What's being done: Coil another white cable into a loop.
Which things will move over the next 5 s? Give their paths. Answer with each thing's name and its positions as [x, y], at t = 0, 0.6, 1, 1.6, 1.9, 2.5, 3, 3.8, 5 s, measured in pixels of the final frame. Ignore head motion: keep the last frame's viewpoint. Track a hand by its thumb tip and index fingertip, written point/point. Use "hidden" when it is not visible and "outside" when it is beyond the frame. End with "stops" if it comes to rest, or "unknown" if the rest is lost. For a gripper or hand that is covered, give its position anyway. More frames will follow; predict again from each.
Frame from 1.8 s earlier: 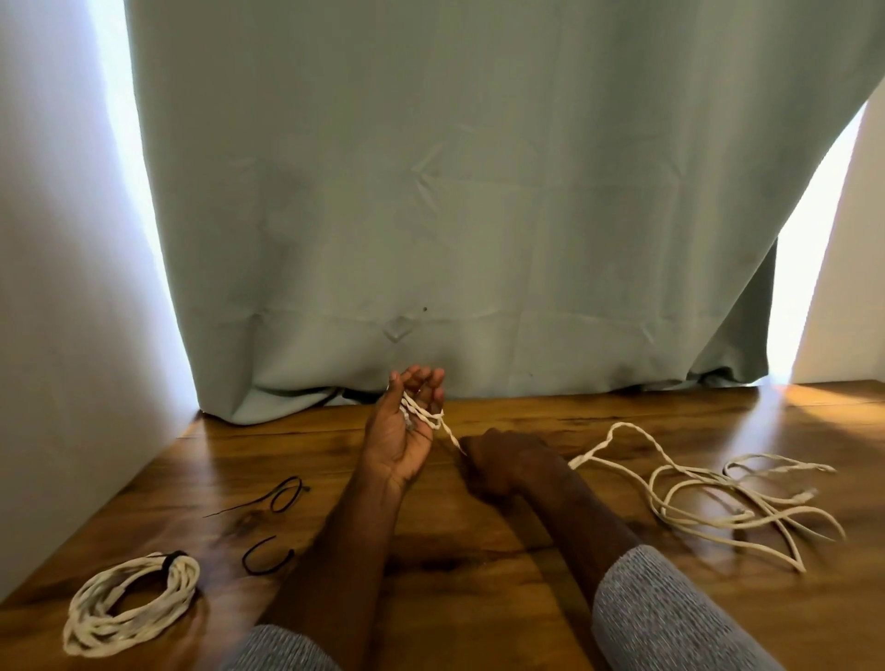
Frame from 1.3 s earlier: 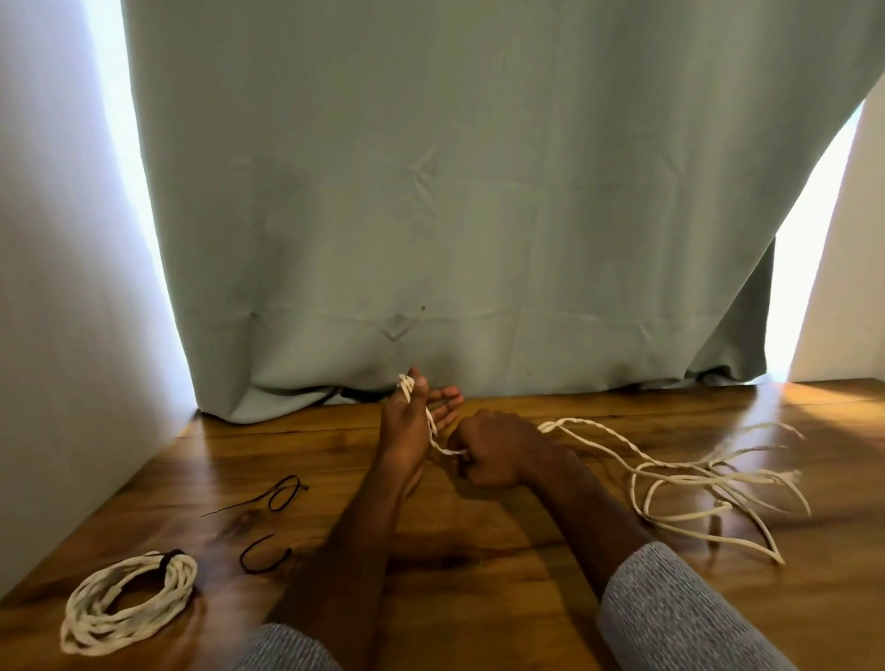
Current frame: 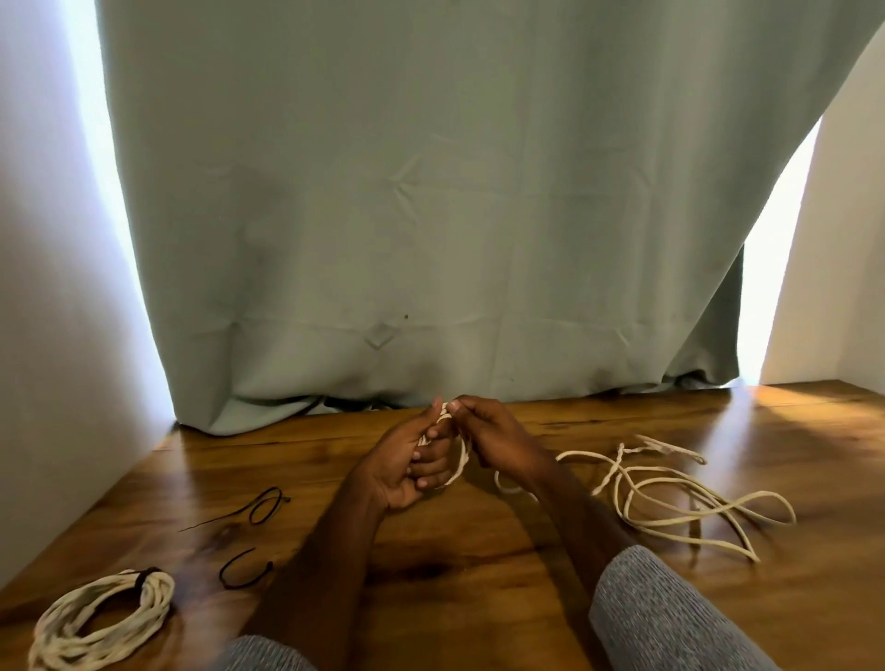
twisted white cable: [456, 443] [444, 432] [445, 429] [444, 427] [418, 429] [441, 429] [423, 404] [393, 403] [473, 432]
smooth white network cable: [691, 505] [691, 505] [691, 505] [691, 505] [691, 505] [640, 480] [628, 473] [616, 467] [608, 464]
left hand: [440, 400]/[437, 436] [401, 382]/[419, 412] [414, 383]/[422, 423] [414, 381]/[447, 407] [390, 378]/[411, 379] [451, 413]/[454, 436] [417, 397]/[417, 424] [363, 392]/[377, 411] [514, 466]/[503, 451]
right hand: [453, 402]/[443, 425] [449, 402]/[435, 419] [457, 389]/[444, 412] [459, 412]/[444, 422] [454, 472]/[451, 450] [456, 444]/[459, 422] [514, 463]/[520, 417] [515, 468]/[516, 427] [522, 438]/[511, 434]

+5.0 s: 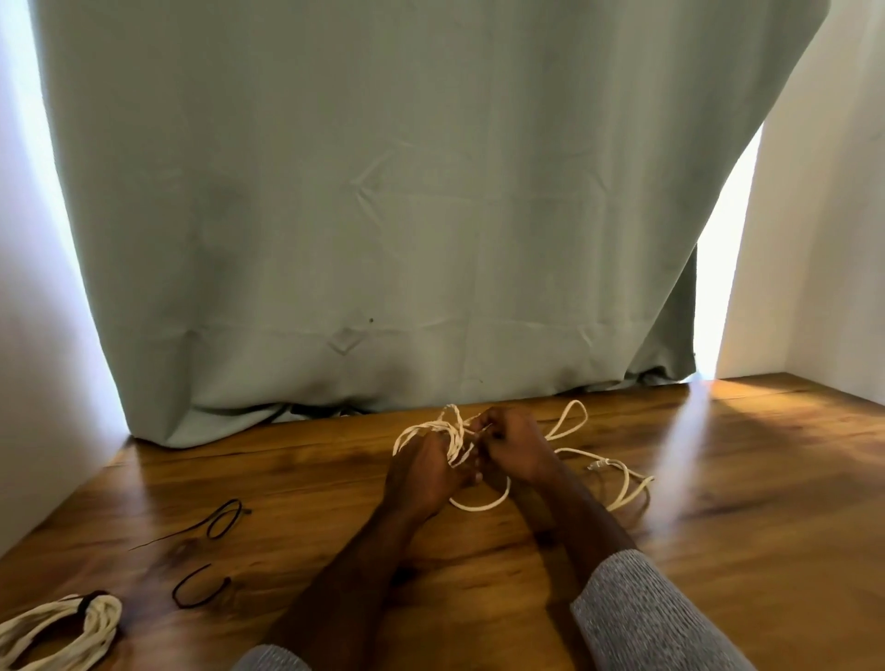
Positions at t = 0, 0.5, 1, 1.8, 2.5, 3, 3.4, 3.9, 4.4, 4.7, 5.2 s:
twisted white cable: [440, 434] [398, 416] [407, 414] [418, 431] [399, 415] [398, 417] [422, 439] [406, 428] [403, 436] [400, 431] [372, 411]
smooth white network cable: [570, 461] [584, 452] [557, 450] [545, 450] [584, 448] stops
left hand: [480, 467]/[469, 452] [413, 424]/[406, 425] [393, 406]/[404, 420] [450, 441]/[419, 448] [384, 406]/[391, 417] [373, 391]/[402, 419] [402, 390]/[420, 436] [376, 383]/[386, 420] [388, 394]/[389, 430] [377, 382]/[388, 417] [346, 368]/[387, 365]
right hand: [488, 439]/[478, 435] [526, 437]/[525, 423] [474, 472]/[458, 431] [460, 402]/[469, 426] [501, 446]/[505, 430] [423, 420]/[425, 397] [430, 391]/[430, 398] [406, 401]/[400, 411] [411, 399]/[399, 404] [409, 384]/[401, 404] [395, 426]/[397, 435]

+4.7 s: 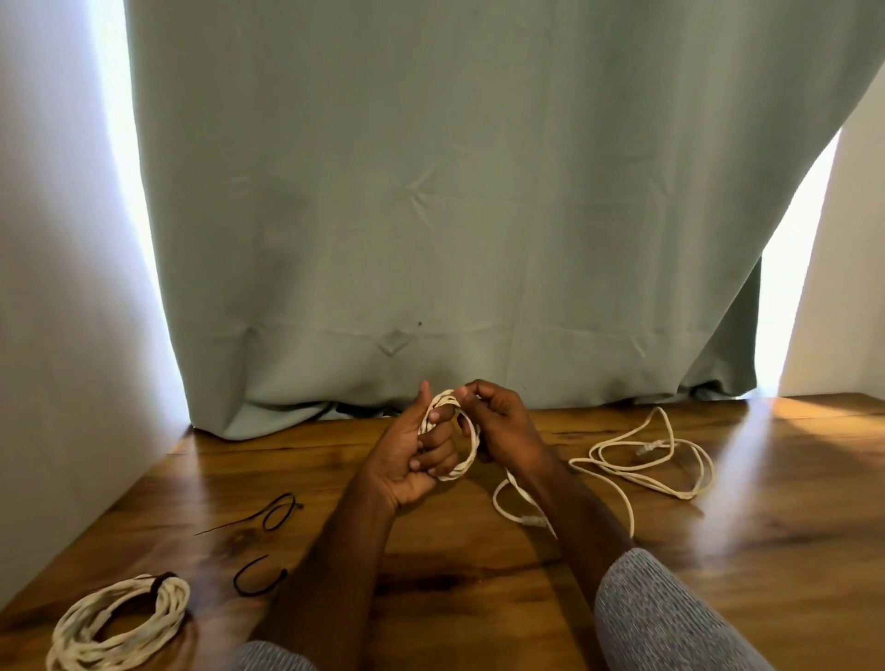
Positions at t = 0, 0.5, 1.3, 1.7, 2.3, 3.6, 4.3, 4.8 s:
twisted white cable: [451, 436] [422, 414] [436, 435] [448, 450] [440, 429] [434, 422] [461, 460] [395, 478]
left hand: [428, 385]/[440, 421] [399, 370]/[438, 368] [433, 405]/[440, 429] [438, 395]/[445, 448] [415, 390]/[422, 418] [437, 403]/[453, 426] [479, 419]/[482, 444] [383, 430]/[392, 450]
right hand: [460, 389]/[452, 409] [442, 430]/[444, 439] [438, 434]/[441, 421] [470, 407]/[466, 419] [480, 409]/[476, 414] [445, 419]/[445, 435] [487, 388]/[474, 428] [404, 418]/[401, 456]

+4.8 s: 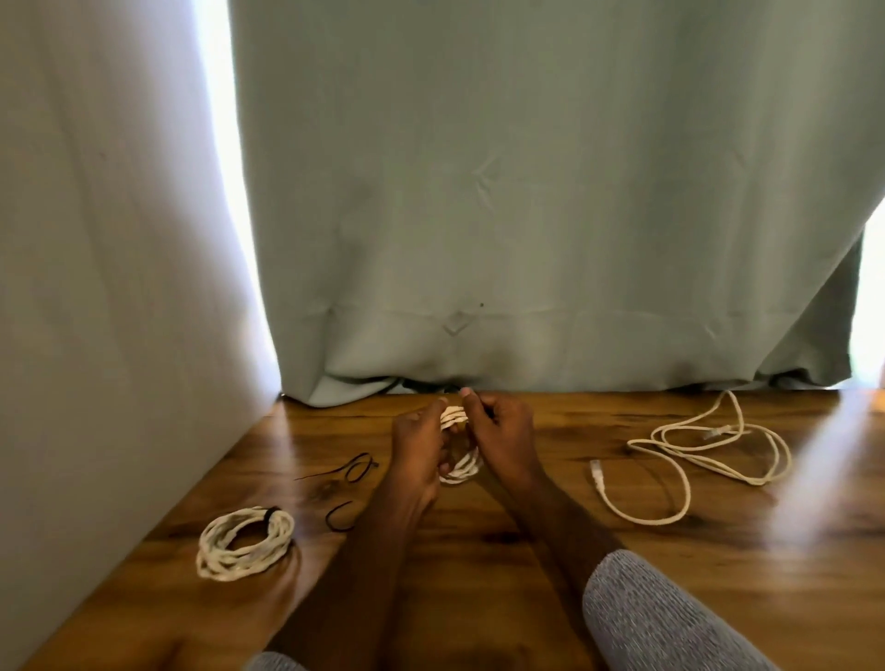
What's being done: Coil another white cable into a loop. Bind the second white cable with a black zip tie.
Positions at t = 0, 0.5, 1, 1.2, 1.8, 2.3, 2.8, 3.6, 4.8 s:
twisted white cable: [458, 444] [301, 437] [325, 421] [365, 406] [472, 433] [441, 426] [467, 427] [477, 436] [449, 404]
long black zip tie: [348, 468] [348, 468] [348, 454] [409, 430] [482, 377] [436, 388] [480, 383] [484, 388] [468, 425]
left hand: [447, 401]/[455, 418] [273, 407]/[284, 426] [298, 393]/[311, 409] [337, 382]/[352, 391] [477, 390]/[482, 398] [435, 388]/[441, 392] [474, 392]/[479, 399] [482, 397]/[494, 408] [423, 383]/[432, 381]
right hand: [466, 391]/[464, 424] [378, 435]/[387, 450] [370, 449]/[380, 453] [412, 424]/[414, 435] [485, 396]/[476, 395] [492, 399]/[500, 405] [476, 376]/[475, 376] [487, 389]/[481, 390] [464, 420]/[483, 433]

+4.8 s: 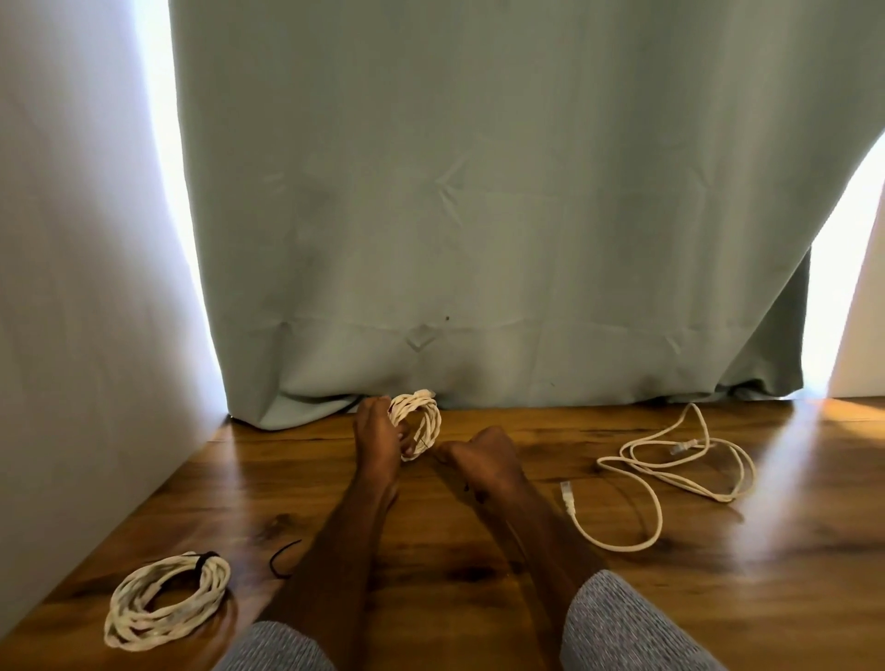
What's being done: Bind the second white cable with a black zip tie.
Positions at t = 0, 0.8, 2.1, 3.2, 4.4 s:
twisted white cable: [415, 423] [446, 434] [457, 443] [458, 459] [463, 467]
long black zip tie: [434, 447] [438, 398] [453, 400] [462, 395] [453, 425]
left hand: [387, 402]/[396, 399] [429, 405]/[444, 422] [450, 405]/[466, 422] [451, 410]/[456, 436] [449, 429]/[458, 436]
right hand: [431, 441]/[451, 455] [454, 431]/[444, 438] [479, 401]/[476, 400] [454, 408]/[447, 416] [449, 434]/[448, 421]

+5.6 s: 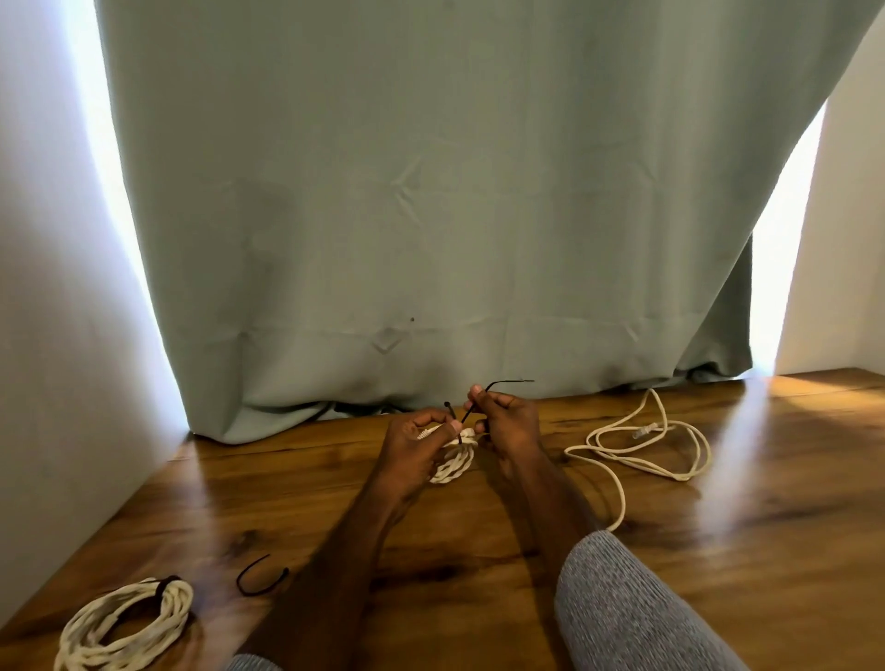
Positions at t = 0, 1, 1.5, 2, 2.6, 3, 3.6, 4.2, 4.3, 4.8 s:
twisted white cable: [451, 455] [457, 466] [435, 458] [438, 463] [439, 464] [433, 463] [431, 463] [427, 464] stops
long black zip tie: [470, 408] [480, 409] [452, 408] [471, 394] [450, 423] [442, 435] [439, 437] stops
left hand: [459, 423]/[461, 429] [466, 433]/[469, 439] [442, 428]/[446, 433] [450, 438]/[452, 440] [454, 436]/[455, 439] [441, 433]/[448, 437] [438, 431]/[445, 436] [431, 426]/[439, 431] stops
right hand: [473, 388]/[467, 401] [479, 391]/[480, 397] [444, 385]/[444, 393] [475, 361]/[479, 363] [456, 402]/[451, 391] [449, 420]/[442, 410] [442, 424]/[435, 413] [437, 415]/[426, 399] [432, 417]/[425, 402] [435, 412]/[432, 407]

